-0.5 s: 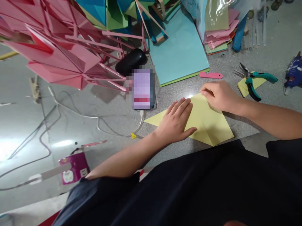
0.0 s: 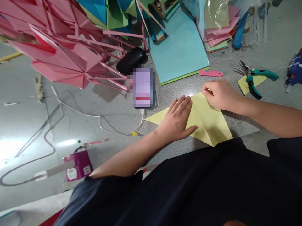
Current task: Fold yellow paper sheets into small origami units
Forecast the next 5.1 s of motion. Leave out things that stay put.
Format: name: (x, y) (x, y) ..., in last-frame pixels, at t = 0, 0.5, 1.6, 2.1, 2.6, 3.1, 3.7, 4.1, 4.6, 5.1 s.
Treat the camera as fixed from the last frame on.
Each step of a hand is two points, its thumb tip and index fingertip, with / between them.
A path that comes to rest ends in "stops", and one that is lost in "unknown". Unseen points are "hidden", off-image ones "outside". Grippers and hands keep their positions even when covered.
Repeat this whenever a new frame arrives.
square yellow paper sheet: (193, 119) (194, 119) (193, 117) (192, 116) (194, 119) (193, 118) (178, 102) stops
yellow paper strip: (214, 119) (213, 119) (211, 116) (211, 115) (209, 115) (208, 113) (207, 110) stops
left hand: (197, 128)/(193, 102) (196, 128)/(192, 102) (194, 125)/(192, 104) (195, 125)/(191, 103) (193, 123)/(193, 107) (193, 124)/(193, 108) (194, 123)/(196, 113) (195, 125)/(195, 112) (195, 124)/(198, 117) (197, 126)/(199, 120)
right hand: (203, 92)/(203, 97) (204, 92)/(203, 97) (206, 99)/(205, 105) (205, 101)/(202, 102) (205, 101)/(203, 104) (206, 101)/(203, 104) (208, 103)/(210, 109) (208, 103)/(207, 109) (210, 107)/(205, 107) (212, 106)/(206, 108)

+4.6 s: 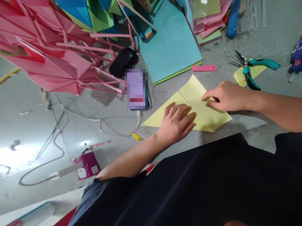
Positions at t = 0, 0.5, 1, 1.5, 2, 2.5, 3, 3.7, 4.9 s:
square yellow paper sheet: (174, 99) (174, 101) (167, 102) (167, 107) (170, 106) (169, 107) (170, 107) (171, 105) (171, 105)
yellow paper strip: (203, 105) (204, 105) (197, 97) (198, 97) (198, 97) (200, 96) (203, 97) hidden outside
left hand: (192, 122)/(195, 115) (194, 124)/(196, 118) (192, 121)/(193, 117) (192, 121)/(198, 119) (195, 124)/(201, 123) (197, 135)/(206, 126) (198, 136)/(206, 125) (194, 127)/(199, 120) (199, 129)/(202, 124)
right hand: (207, 104)/(202, 103) (209, 102)/(203, 105) (205, 103)/(197, 99) (207, 101)/(201, 105) (208, 106)/(200, 105) (208, 108)/(200, 105) (212, 108)/(201, 107) unknown

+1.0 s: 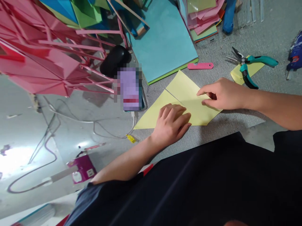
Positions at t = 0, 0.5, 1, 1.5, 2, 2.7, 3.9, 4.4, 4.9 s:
square yellow paper sheet: (163, 102) (163, 107) (166, 106) (165, 107) (166, 107) (167, 105) (167, 105) (180, 111) (181, 114)
yellow paper strip: (193, 97) (194, 97) (193, 96) (195, 96) (198, 97) hidden outside outside outside
left hand: (189, 121)/(190, 116) (189, 121)/(195, 119) (192, 124)/(198, 123) (194, 135)/(203, 125) (196, 136)/(203, 124) (192, 127)/(196, 120) (196, 129)/(199, 123) (188, 119)/(182, 101) (187, 125)/(178, 104)
right hand: (202, 102)/(194, 98) (204, 101)/(198, 104) (205, 105)/(198, 104) (205, 107)/(197, 104) (209, 108)/(199, 106) unknown

